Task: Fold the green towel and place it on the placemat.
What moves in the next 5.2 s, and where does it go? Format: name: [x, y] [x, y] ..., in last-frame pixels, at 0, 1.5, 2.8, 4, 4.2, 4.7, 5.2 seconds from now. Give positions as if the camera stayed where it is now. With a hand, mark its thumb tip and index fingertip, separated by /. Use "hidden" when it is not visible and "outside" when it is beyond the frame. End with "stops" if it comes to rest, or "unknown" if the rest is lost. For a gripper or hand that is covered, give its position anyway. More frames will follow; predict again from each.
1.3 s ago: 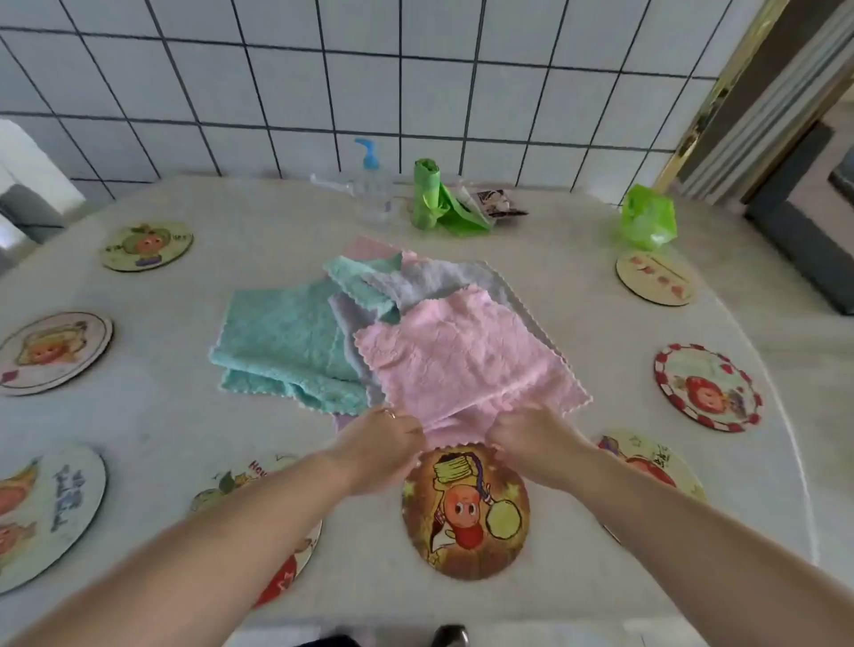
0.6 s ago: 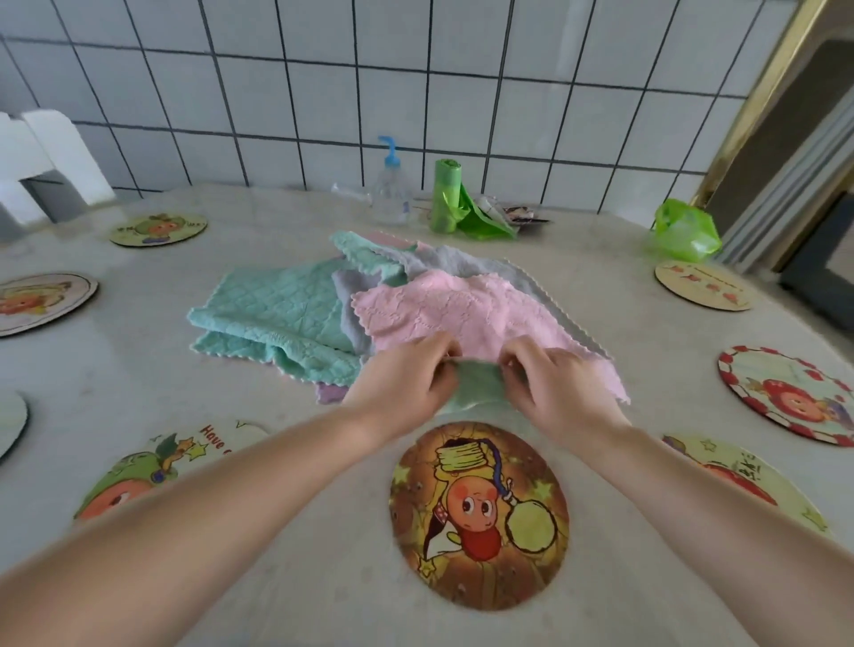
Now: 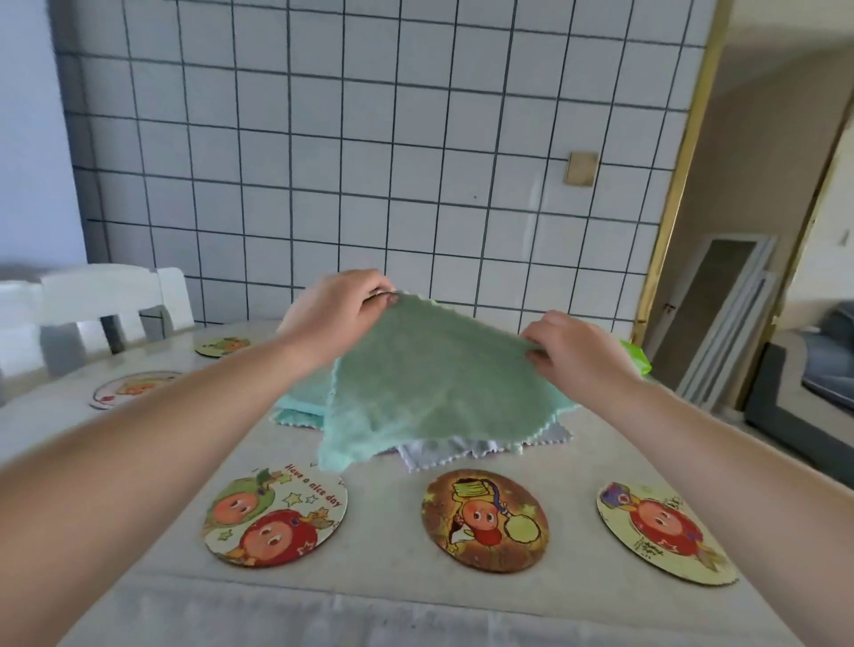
green towel with pink reverse: [434, 380] [266, 516] [288, 512] [276, 498] [270, 500] [272, 507] [271, 476]
left hand: [393, 293]/[390, 294] [110, 518]/[114, 534] [193, 470]/[169, 475] [202, 519]/[215, 479] [237, 534]/[256, 520] [266, 552]/[278, 531] [232, 516]/[249, 514]
right hand: [531, 346]/[520, 338] [375, 468]/[366, 490] [369, 449]/[381, 459] [324, 512]/[342, 468] [307, 471]/[305, 461] [283, 465]/[286, 460] [296, 430]/[299, 429]

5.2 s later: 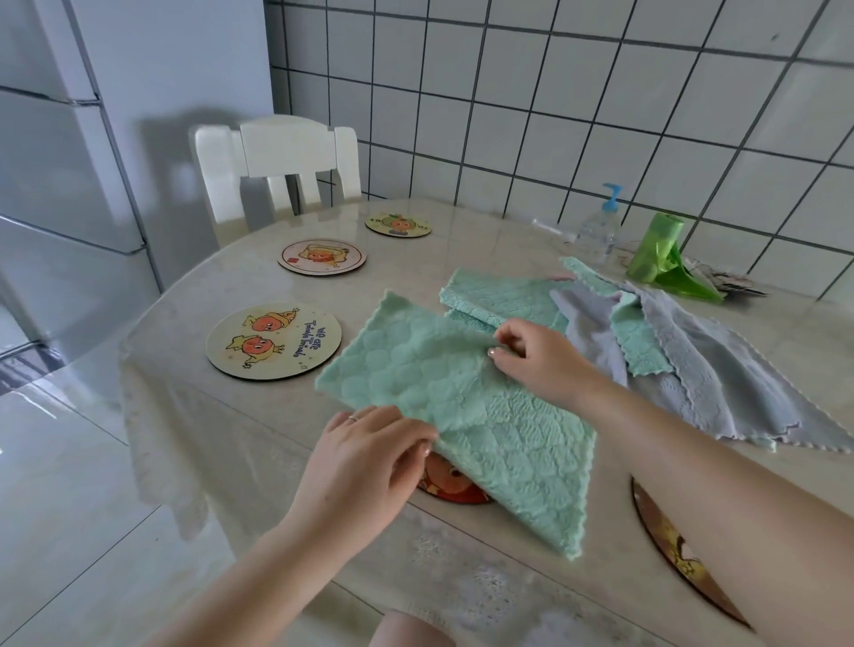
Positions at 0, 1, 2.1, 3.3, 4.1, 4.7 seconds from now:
green towel with pink reverse: [460, 400] [436, 462] [449, 400] [456, 400] [442, 401] [450, 367]
left hand: [424, 441]/[437, 440] [355, 448]/[395, 422] [399, 390]/[409, 390] [437, 375]/[445, 345] [409, 398]/[404, 356] [419, 358]/[424, 314]
right hand: [487, 349]/[491, 349] [507, 468]/[485, 418] [499, 410]/[498, 440] [466, 374]/[472, 340] [477, 412]/[493, 363] [492, 373]/[500, 317]

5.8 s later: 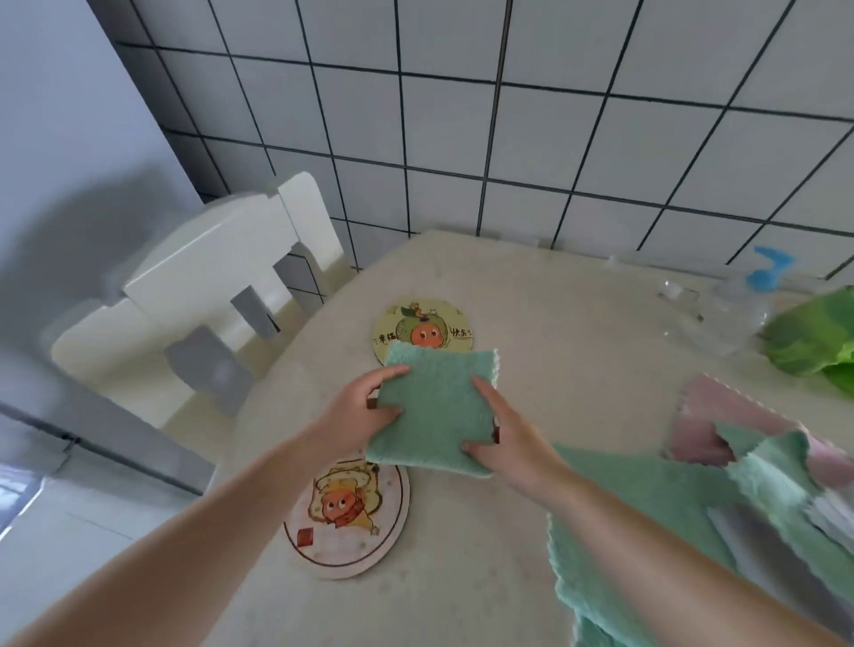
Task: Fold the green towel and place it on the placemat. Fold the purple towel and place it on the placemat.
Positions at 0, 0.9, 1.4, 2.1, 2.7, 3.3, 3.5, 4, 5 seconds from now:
green towel with pink reverse: [435, 410] [430, 332] [427, 329] [419, 330] stops
purple towel with grey reverse: [835, 518] [835, 518] [835, 518] [835, 518] [835, 518] outside outside outside [533, 419]
left hand: [401, 406]/[411, 366] [407, 328]/[407, 302] [419, 337]/[413, 318] [648, 531]/[668, 527] outside outside outside outside outside
right hand: [459, 449]/[471, 375] [430, 344]/[444, 305] [444, 342]/[453, 312] [707, 578]/[691, 530] outside outside outside outside outside

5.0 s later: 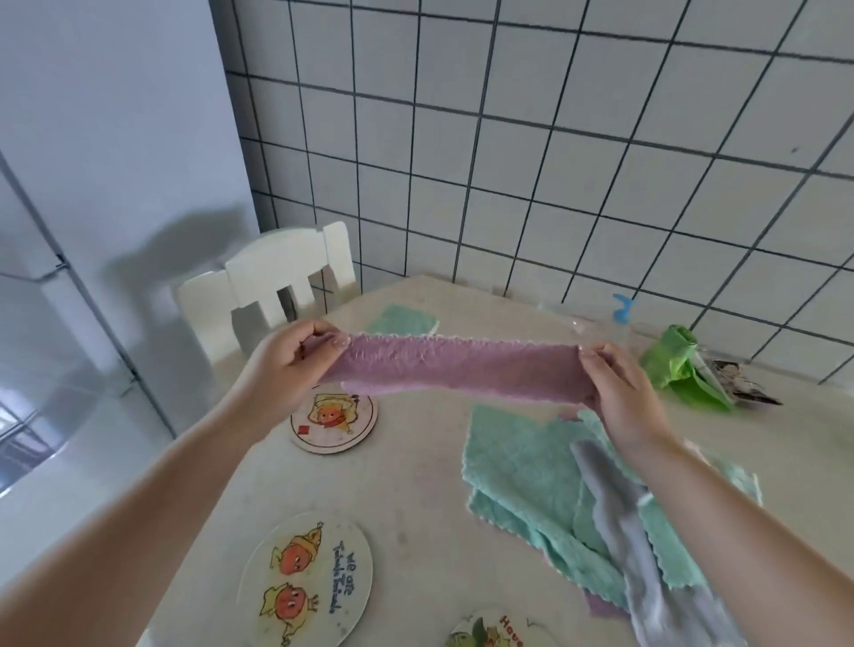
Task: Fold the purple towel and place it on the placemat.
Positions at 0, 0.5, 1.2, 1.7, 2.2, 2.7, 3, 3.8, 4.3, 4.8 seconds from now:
purple towel with grey reverse: [460, 368] [434, 526] outside [460, 621] [461, 611] [451, 626] [459, 638] [447, 625] [460, 635] outside
left hand: [342, 338]/[350, 343] [333, 532]/[347, 549] outside [361, 600]/[361, 598] [366, 581]/[356, 573] outside/[441, 603] outside/[404, 613] outside outside outside
right hand: [569, 341]/[575, 372] [541, 508]/[531, 526] outside [547, 577]/[544, 596] [540, 564]/[540, 575] outside/[442, 616] outside/[514, 611] [447, 595]/[449, 577] [473, 591]/[479, 595] outside

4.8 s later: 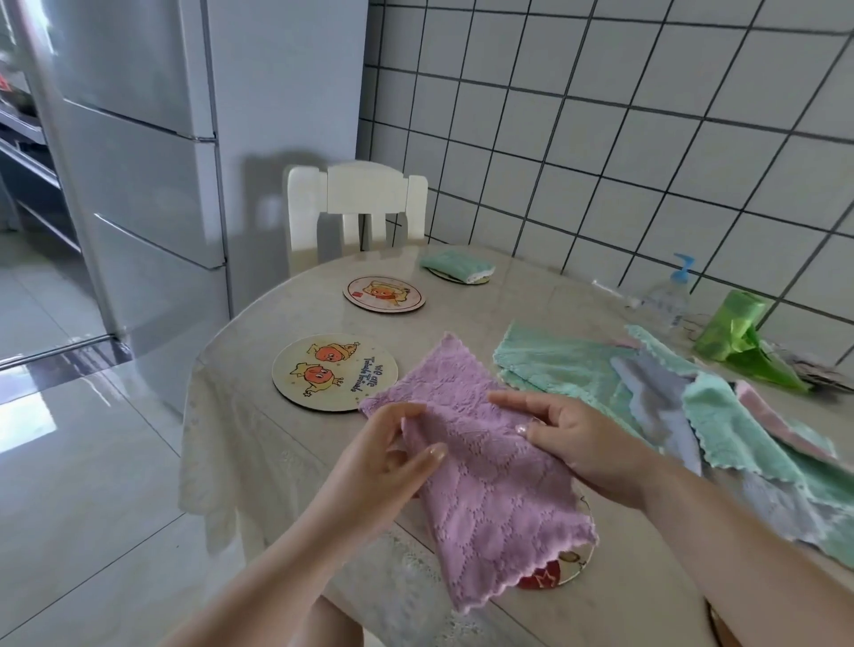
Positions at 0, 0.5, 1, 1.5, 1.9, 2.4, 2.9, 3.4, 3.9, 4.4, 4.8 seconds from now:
purple towel with grey reverse: [480, 467] [478, 481] [487, 500] [476, 527] [480, 512] [474, 423] [474, 424] [474, 420] [474, 426] [472, 424] [473, 417]
left hand: [448, 447]/[438, 410] [432, 457]/[439, 406] [404, 479]/[434, 463] [377, 559]/[413, 510] [408, 534]/[439, 507] [430, 408]/[409, 344] [445, 417]/[433, 374] [455, 396]/[463, 356] [461, 418]/[456, 374] [428, 410]/[437, 391] [428, 410]/[445, 378]
right hand: [517, 431]/[481, 396] [511, 456]/[515, 416] [542, 495]/[515, 475] [550, 590]/[519, 560] [548, 559]/[519, 538] [520, 410]/[529, 385] [525, 421]/[506, 408] [486, 403]/[485, 372] [477, 425]/[499, 390] [494, 435]/[503, 405] [499, 426]/[512, 383]

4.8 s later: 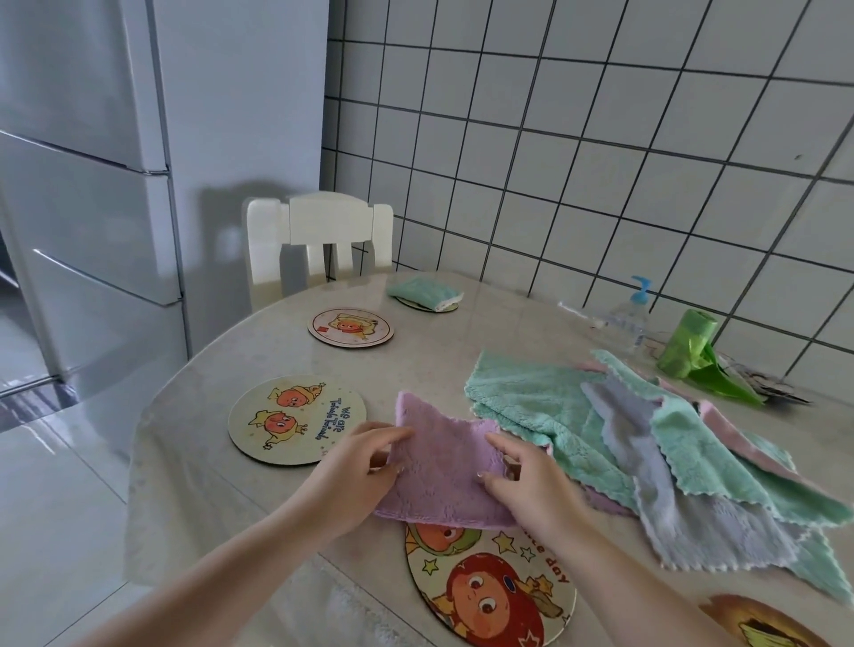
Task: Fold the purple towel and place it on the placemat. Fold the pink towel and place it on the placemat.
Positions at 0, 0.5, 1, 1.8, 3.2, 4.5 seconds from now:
purple towel with grey reverse: [444, 467] [378, 348] [351, 299] [365, 316] [391, 323] [391, 323]
pink towel with green reverse: [721, 454] [721, 454] hidden hidden [730, 455] [760, 423]
left hand: [398, 457]/[415, 421] [333, 351]/[356, 319] [322, 291]/[343, 284] [358, 329]/[356, 308] [630, 457]/[649, 467] [756, 403]/[795, 348]
right hand: [473, 469]/[484, 421] [414, 366]/[419, 341] [371, 309]/[379, 296] [371, 336]/[382, 320] [708, 506]/[687, 506] [806, 375]/[797, 358]

